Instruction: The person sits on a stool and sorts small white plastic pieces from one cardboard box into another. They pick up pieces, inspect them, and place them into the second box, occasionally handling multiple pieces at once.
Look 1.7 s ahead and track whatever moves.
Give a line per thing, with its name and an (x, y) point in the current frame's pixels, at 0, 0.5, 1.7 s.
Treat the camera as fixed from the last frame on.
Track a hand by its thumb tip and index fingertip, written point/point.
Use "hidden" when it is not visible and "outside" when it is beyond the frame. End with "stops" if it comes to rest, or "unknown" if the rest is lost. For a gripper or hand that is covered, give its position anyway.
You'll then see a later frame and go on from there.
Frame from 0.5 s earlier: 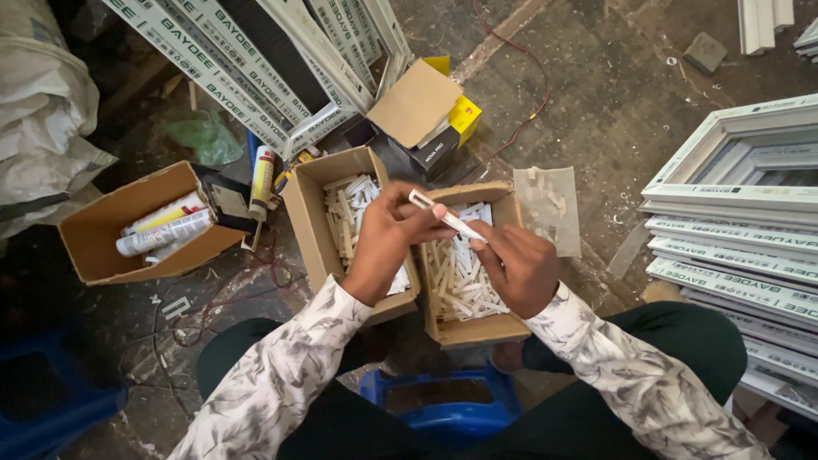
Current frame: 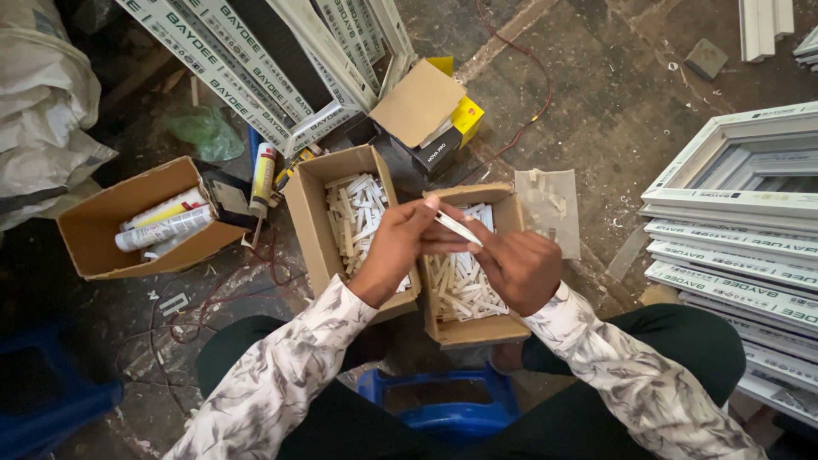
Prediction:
small white plastic piece: (455, 226) (461, 227) (423, 240)
left hand: (428, 194)/(457, 217) (440, 205)/(469, 219) (424, 201)/(416, 221)
right hand: (471, 247)/(467, 216) (474, 246)/(471, 210) (486, 235)/(486, 207)

